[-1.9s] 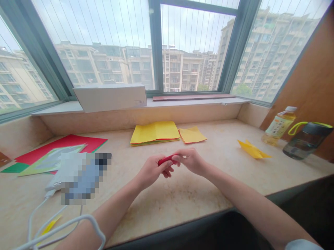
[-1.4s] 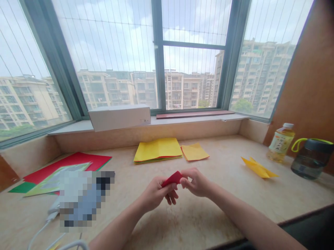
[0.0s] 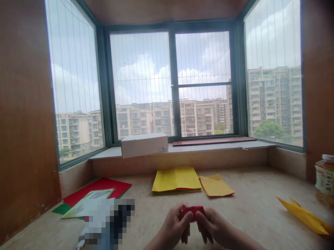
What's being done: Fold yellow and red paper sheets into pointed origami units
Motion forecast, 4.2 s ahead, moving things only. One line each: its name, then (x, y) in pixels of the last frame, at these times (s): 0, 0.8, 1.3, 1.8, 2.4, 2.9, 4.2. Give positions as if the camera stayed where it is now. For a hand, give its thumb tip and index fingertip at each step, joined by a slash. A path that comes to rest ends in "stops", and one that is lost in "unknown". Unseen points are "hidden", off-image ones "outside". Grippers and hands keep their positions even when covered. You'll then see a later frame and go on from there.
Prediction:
left hand: (193, 212)/(191, 220) (190, 210)/(189, 233) (190, 205)/(191, 232) (199, 223)/(200, 209) (188, 200)/(192, 201) (195, 209)/(191, 200) (191, 206)/(190, 199)
right hand: (195, 213)/(200, 234) (194, 210)/(192, 226) (197, 206)/(196, 224) (198, 203)/(200, 222) (198, 205)/(196, 209) (197, 208)/(197, 207) (201, 199)/(197, 202)

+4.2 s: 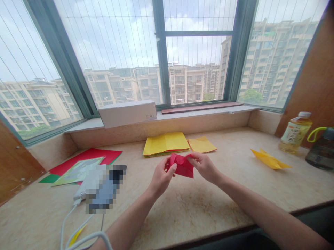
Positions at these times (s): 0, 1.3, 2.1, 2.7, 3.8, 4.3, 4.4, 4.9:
small folded red origami paper: (182, 166) (185, 179) (182, 171) (181, 171) (182, 168) (180, 168) (179, 167) (180, 173)
left hand: (178, 164)/(177, 158) (188, 173)/(191, 175) (182, 168)/(181, 167) (181, 166)/(183, 164) (181, 165)/(180, 160) (179, 163)/(177, 161) (178, 162)/(177, 161) (181, 165)/(175, 167)
right hand: (187, 157)/(184, 160) (184, 168)/(182, 167) (189, 165)/(183, 163) (190, 164)/(184, 161) (190, 160)/(185, 158) (190, 163)/(185, 154) (189, 164)/(184, 154) (185, 166)/(181, 157)

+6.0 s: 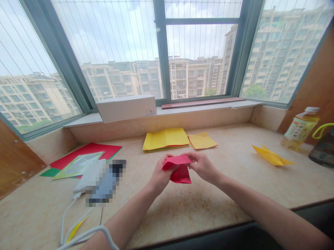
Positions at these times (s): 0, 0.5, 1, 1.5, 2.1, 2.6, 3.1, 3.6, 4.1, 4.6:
small folded red origami paper: (179, 169) (180, 163) (184, 163) (184, 162) (188, 172) (179, 162) (180, 165) (183, 169) (178, 167) (181, 168)
left hand: (181, 162)/(176, 161) (174, 161)/(173, 148) (175, 161)/(179, 156) (179, 160)/(177, 150) (186, 170)/(187, 174) (177, 158)/(177, 155) (180, 160)/(180, 158) (185, 167)/(184, 161) (181, 164)/(179, 159) (180, 159)/(184, 160)
right hand: (184, 163)/(179, 157) (190, 160)/(184, 158) (192, 156)/(188, 155) (188, 153)/(188, 148) (186, 157)/(186, 159) (188, 172)/(181, 158) (189, 159)/(187, 163) (190, 153)/(191, 159) (185, 164)/(183, 159) (186, 162)/(183, 163)

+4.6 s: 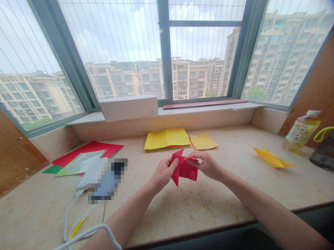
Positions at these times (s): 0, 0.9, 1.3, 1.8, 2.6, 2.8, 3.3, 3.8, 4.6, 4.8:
small folded red origami paper: (183, 167) (186, 173) (184, 170) (184, 167) (184, 161) stops
left hand: (182, 159)/(185, 160) (187, 172)/(190, 169) (185, 163)/(185, 167) (182, 161)/(180, 163) (178, 163)/(181, 157) (178, 163)/(181, 158) (176, 162)/(180, 158) (174, 164)/(180, 158) (175, 161)/(179, 158) (177, 160)/(180, 159)
right hand: (188, 162)/(185, 163) (185, 161)/(186, 162) (187, 158)/(186, 156) (183, 167)/(181, 161) (194, 156)/(188, 150) (193, 155)/(190, 149) (197, 154)/(192, 148) (194, 155)/(190, 147) stops

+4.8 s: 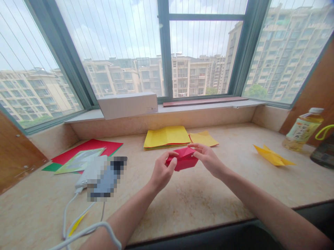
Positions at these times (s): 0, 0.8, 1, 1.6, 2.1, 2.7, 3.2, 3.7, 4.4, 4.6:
small folded red origami paper: (183, 158) (180, 157) (183, 160) (183, 170) (183, 169) (182, 172) (183, 171) (184, 163) (183, 159) (182, 159)
left hand: (176, 158)/(179, 157) (172, 153)/(172, 146) (177, 160)/(179, 155) (184, 162)/(185, 164) (187, 165)/(189, 166) (185, 162)/(188, 168) (185, 163)/(185, 168) (187, 169)/(186, 165) (181, 161)/(182, 159) (180, 159)/(180, 159)
right hand: (192, 154)/(187, 146) (193, 153)/(184, 150) (189, 159)/(184, 150) (186, 163)/(181, 155) (186, 160)/(181, 157) (185, 161)/(182, 153) (185, 159)/(182, 157) (188, 155)/(185, 152) (191, 155)/(189, 154) (189, 159)/(185, 155)

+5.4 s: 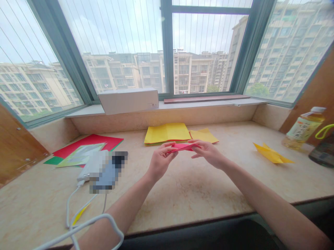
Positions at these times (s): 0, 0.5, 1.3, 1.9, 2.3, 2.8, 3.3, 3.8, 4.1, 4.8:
small folded red origami paper: (182, 147) (184, 147) (184, 152) (185, 153) (185, 155) (182, 157) (185, 160) (186, 157) (185, 154) (183, 149)
left hand: (178, 152)/(179, 151) (181, 154)/(180, 153) (185, 158)/(185, 159) (186, 158)/(186, 165) (186, 161)/(183, 169) (184, 160)/(185, 165) (184, 160)/(183, 171) (182, 159)/(180, 169) (180, 154)/(178, 166) (176, 150)/(176, 161)
right hand: (193, 147)/(187, 147) (193, 147)/(189, 147) (191, 149)/(191, 136) (188, 154)/(185, 156) (186, 155)/(187, 157) (186, 155)/(184, 152) (187, 155)/(186, 156) (189, 152)/(189, 155) (191, 149)/(190, 152) (193, 145)/(194, 155)

